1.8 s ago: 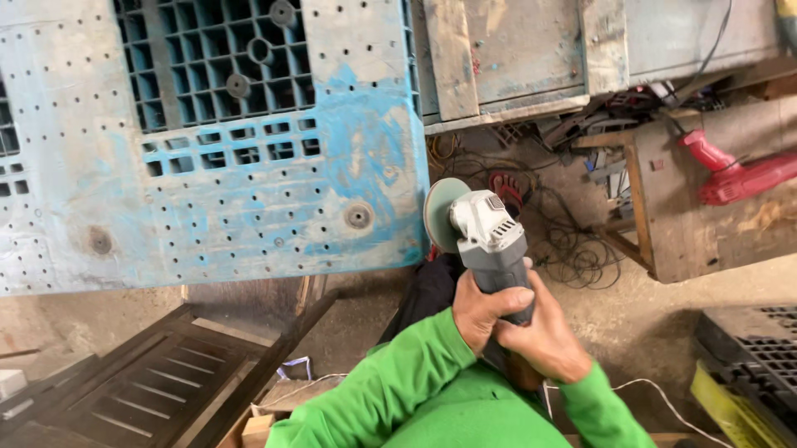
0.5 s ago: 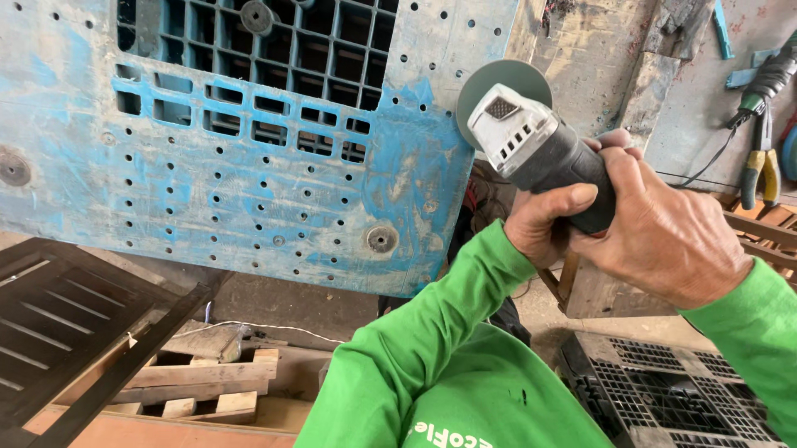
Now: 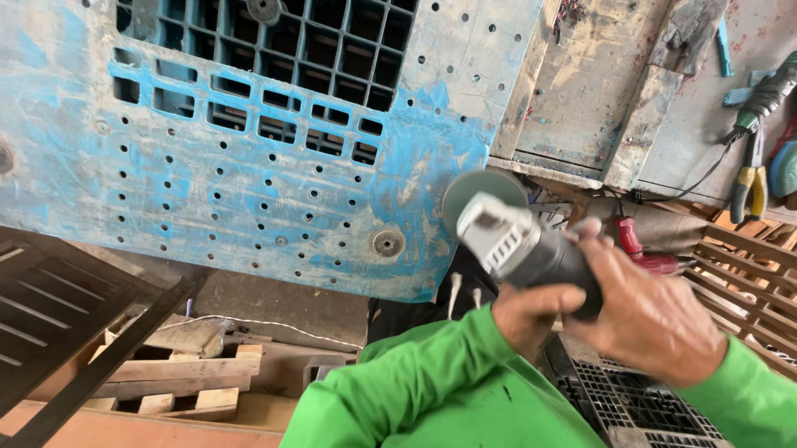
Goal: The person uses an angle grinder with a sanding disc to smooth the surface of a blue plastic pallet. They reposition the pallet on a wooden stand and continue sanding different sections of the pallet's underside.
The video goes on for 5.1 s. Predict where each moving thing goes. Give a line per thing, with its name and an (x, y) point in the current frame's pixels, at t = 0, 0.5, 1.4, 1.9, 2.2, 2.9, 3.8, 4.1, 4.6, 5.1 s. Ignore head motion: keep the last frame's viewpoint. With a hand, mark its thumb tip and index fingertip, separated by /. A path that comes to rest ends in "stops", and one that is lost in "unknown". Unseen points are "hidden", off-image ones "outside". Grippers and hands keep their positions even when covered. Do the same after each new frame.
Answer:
angle grinder with sanding disc: (526, 253) (519, 258) (477, 194) (562, 62) (513, 199) (467, 179) (476, 116) (471, 62) (413, 147) outside
left hand: (575, 303)/(579, 244) (567, 305)/(578, 237) (523, 243)/(545, 183) (608, 96)/(625, 85) (573, 233)/(584, 183) (517, 206)/(534, 156) (527, 136)/(553, 100) (520, 84)/(546, 38) (457, 164)/(489, 115) outside
right hand: (562, 320)/(577, 232) (562, 330)/(568, 240) (522, 273)/(541, 176) (593, 162)/(650, 78) (560, 258)/(581, 163) (526, 241)/(534, 144) (534, 187)/(561, 80) (524, 135)/(559, 38) (480, 210)/(488, 86) (505, 22)/outside

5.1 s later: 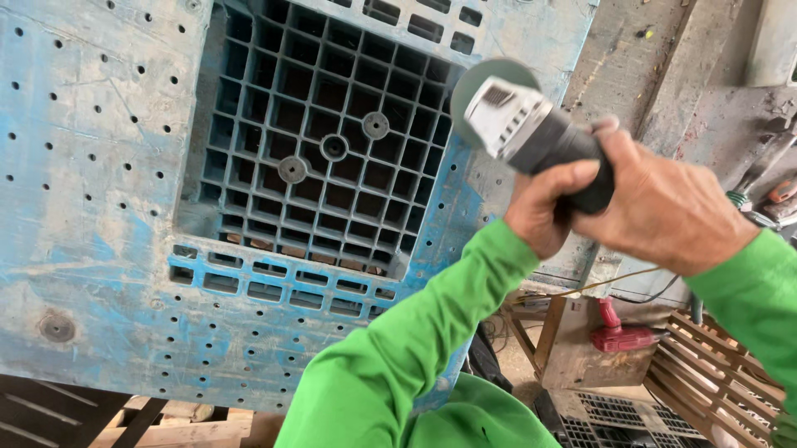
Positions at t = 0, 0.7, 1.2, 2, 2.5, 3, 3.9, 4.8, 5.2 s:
angle grinder with sanding disc: (538, 139) (549, 136) (534, 177) (549, 171) (556, 108) (562, 160) (549, 240) (584, 60) (571, 94)
left hand: (585, 170)/(598, 136) (595, 171)/(604, 150) (587, 202)/(595, 186) (600, 198)/(608, 176) (595, 139)/(599, 131) (611, 192)/(611, 161) (604, 269)/(604, 224) (622, 96)/(629, 92) (607, 112)/(610, 103)
right hand: (569, 209)/(603, 140) (583, 221)/(618, 157) (577, 249)/(605, 177) (588, 239)/(616, 163) (583, 183)/(623, 100) (598, 222)/(625, 156) (598, 297)/(602, 211) (608, 150)/(647, 85) (592, 175)/(630, 106)

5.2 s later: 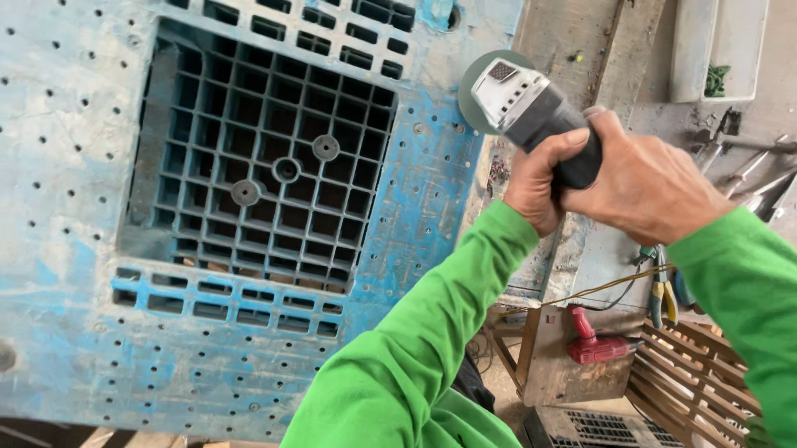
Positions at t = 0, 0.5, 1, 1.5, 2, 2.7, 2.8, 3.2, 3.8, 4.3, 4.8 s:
angle grinder with sanding disc: (536, 116) (489, 148) (460, 228) (538, 186) (615, 283) (698, 247) (671, 239) (547, 213) (517, 156) (516, 169) (520, 116)
left hand: (571, 131)/(578, 122) (536, 175)/(546, 159) (503, 258)/(512, 230) (579, 218)/(586, 208) (608, 396)/(586, 317) (656, 339)/(680, 300) (657, 333)/(651, 278) (578, 226)/(562, 219) (548, 165)/(535, 161) (537, 170)/(534, 168) (538, 125)/(542, 125)
right hand: (558, 192)/(595, 124) (529, 216)/(554, 148) (508, 287)/(517, 208) (559, 264)/(595, 209) (601, 310)/(576, 299) (673, 269)/(637, 269) (648, 264)/(627, 263) (571, 254)/(573, 210) (548, 191)/(550, 162) (551, 195)/(552, 170) (557, 154)/(561, 135)

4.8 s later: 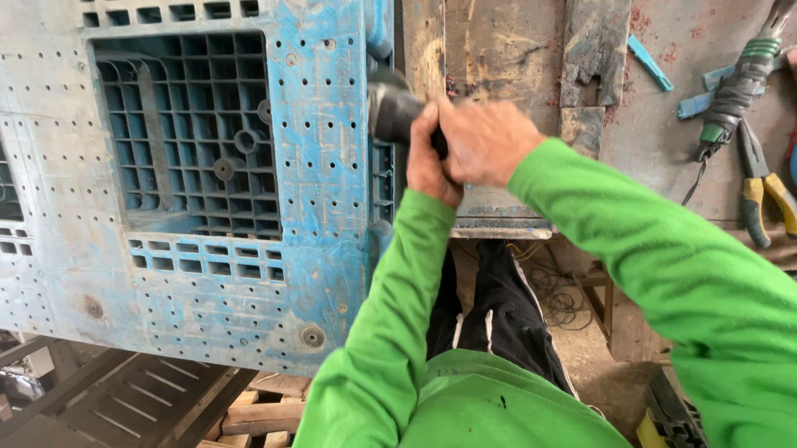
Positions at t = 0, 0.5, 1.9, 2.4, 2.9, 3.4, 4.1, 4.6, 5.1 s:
angle grinder with sanding disc: (395, 115) (387, 173) outside outside outside outside outside outside outside
left hand: (428, 113)/(448, 105) (410, 166)/(432, 153) outside outside outside outside outside outside outside
right hand: (452, 148)/(454, 120) (446, 197)/(438, 164) outside outside outside outside outside outside outside

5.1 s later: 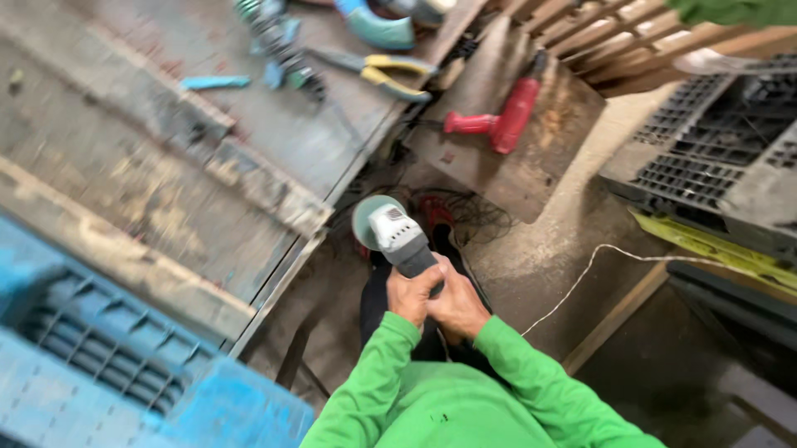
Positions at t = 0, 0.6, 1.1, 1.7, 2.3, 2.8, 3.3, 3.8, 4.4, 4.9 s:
angle grinder with sanding disc: (406, 249) (532, 135) (529, 138) hidden hidden hidden hidden hidden hidden hidden
blue plastic pallet: (118, 380) (118, 380) (118, 380) (118, 380) outside outside outside outside outside outside
left hand: (439, 270)/(432, 258) (527, 171)/(511, 164) (523, 193)/(508, 183) (279, 377)/(255, 371) outside outside outside outside outside outside
right hand: (415, 296)/(427, 253) (512, 152)/(527, 151) (511, 149)/(533, 151) (270, 347)/(253, 331) outside/(99, 438) outside outside outside outside outside

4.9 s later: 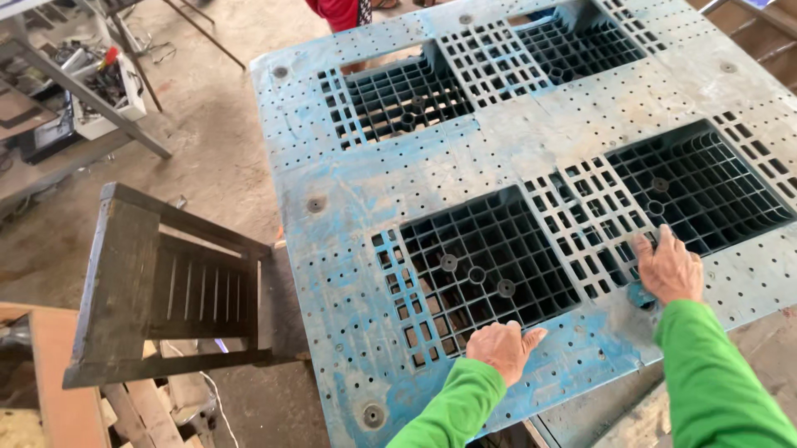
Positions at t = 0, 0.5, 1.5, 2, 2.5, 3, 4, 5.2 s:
blue plastic pallet: (517, 149) (540, 146) (627, 128) (613, 110) (584, 103) (541, 119) (501, 286) (174, 367)
dark wooden chair: (205, 292) (205, 292) (205, 292) (205, 292) (205, 292) (205, 292) (343, 336) (332, 340)
left hand: (544, 333)/(508, 351) (552, 323)/(516, 338) (524, 322)/(486, 330) (437, 245)/(407, 248) (430, 230)/(405, 232) (423, 242)/(401, 250) (283, 350)/(279, 340) (252, 404)/(291, 394)
right hand: (637, 239)/(666, 228) (648, 219)/(675, 233) (675, 287)/(688, 290) (577, 321)/(590, 343) (586, 323)/(592, 337) (582, 314)/(591, 326) (630, 318)/(640, 325) outside/(234, 403)

